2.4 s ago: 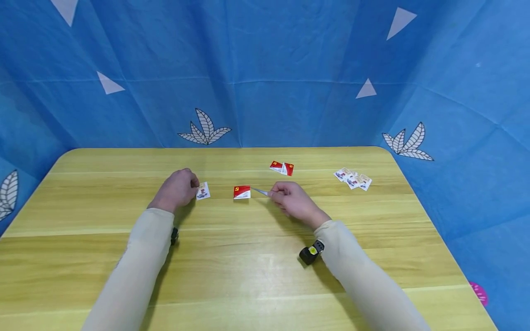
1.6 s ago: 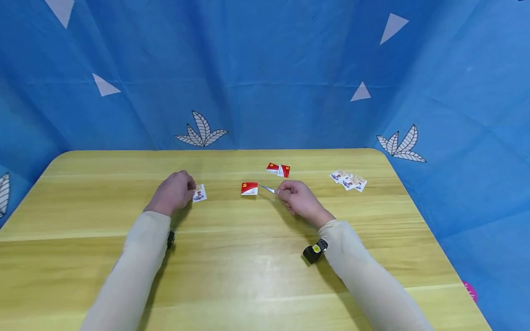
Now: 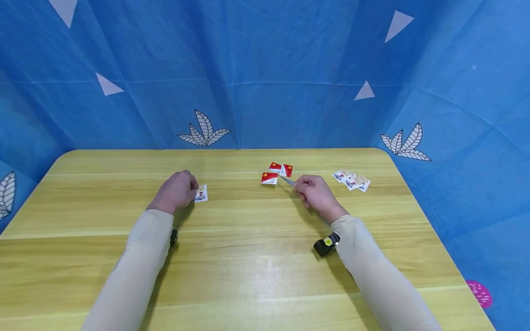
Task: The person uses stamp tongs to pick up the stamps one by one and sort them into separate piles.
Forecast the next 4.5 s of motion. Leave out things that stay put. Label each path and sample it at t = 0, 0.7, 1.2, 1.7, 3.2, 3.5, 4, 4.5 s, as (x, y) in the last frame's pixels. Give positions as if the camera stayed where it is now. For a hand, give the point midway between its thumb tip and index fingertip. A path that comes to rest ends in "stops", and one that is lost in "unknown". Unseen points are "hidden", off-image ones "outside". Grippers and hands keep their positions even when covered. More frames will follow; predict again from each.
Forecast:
metal stamp tongs: (293, 184) (302, 182) (302, 184) (283, 186) (232, 198) (228, 199) stops
right hand: (296, 187) (303, 185) (303, 186) (287, 190) (239, 201) (234, 203) (231, 203) (228, 202)

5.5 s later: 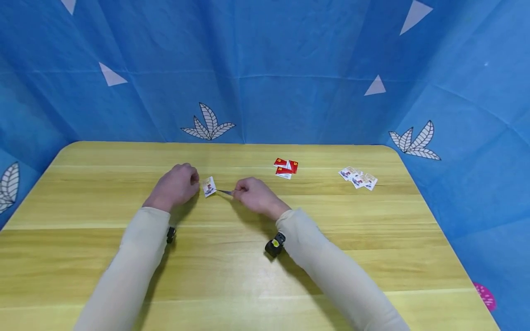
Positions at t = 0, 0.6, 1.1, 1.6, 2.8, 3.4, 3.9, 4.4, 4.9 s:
white illustrated stamp: (210, 187) (226, 181) (240, 179) (252, 180) (299, 178) (321, 177) (335, 178) (342, 181) (351, 182)
metal stamp tongs: (232, 193) (250, 190) (264, 190) (277, 192) (322, 193) (344, 193) (358, 196) (366, 200) (374, 202)
left hand: (200, 184) (197, 186) (194, 188) (194, 188) (190, 192) stops
right hand: (237, 196) (253, 193) (267, 193) (280, 195) (325, 198) (347, 199) (360, 201) (367, 203) (375, 204)

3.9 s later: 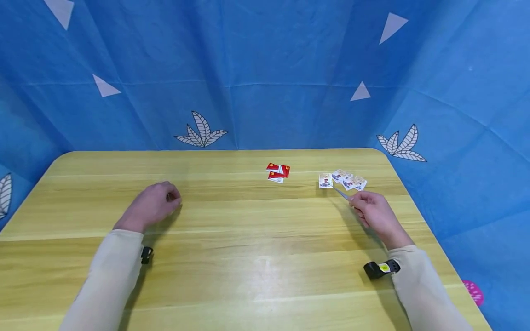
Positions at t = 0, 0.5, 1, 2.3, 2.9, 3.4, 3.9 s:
white illustrated stamp: (325, 180) (332, 183) (341, 184) (344, 191) stops
metal stamp tongs: (347, 198) (355, 201) (363, 203) (384, 219) (390, 222) (392, 226) (394, 231)
right hand: (350, 202) (356, 204) (364, 205) (378, 215) (384, 218) (388, 223) (392, 230)

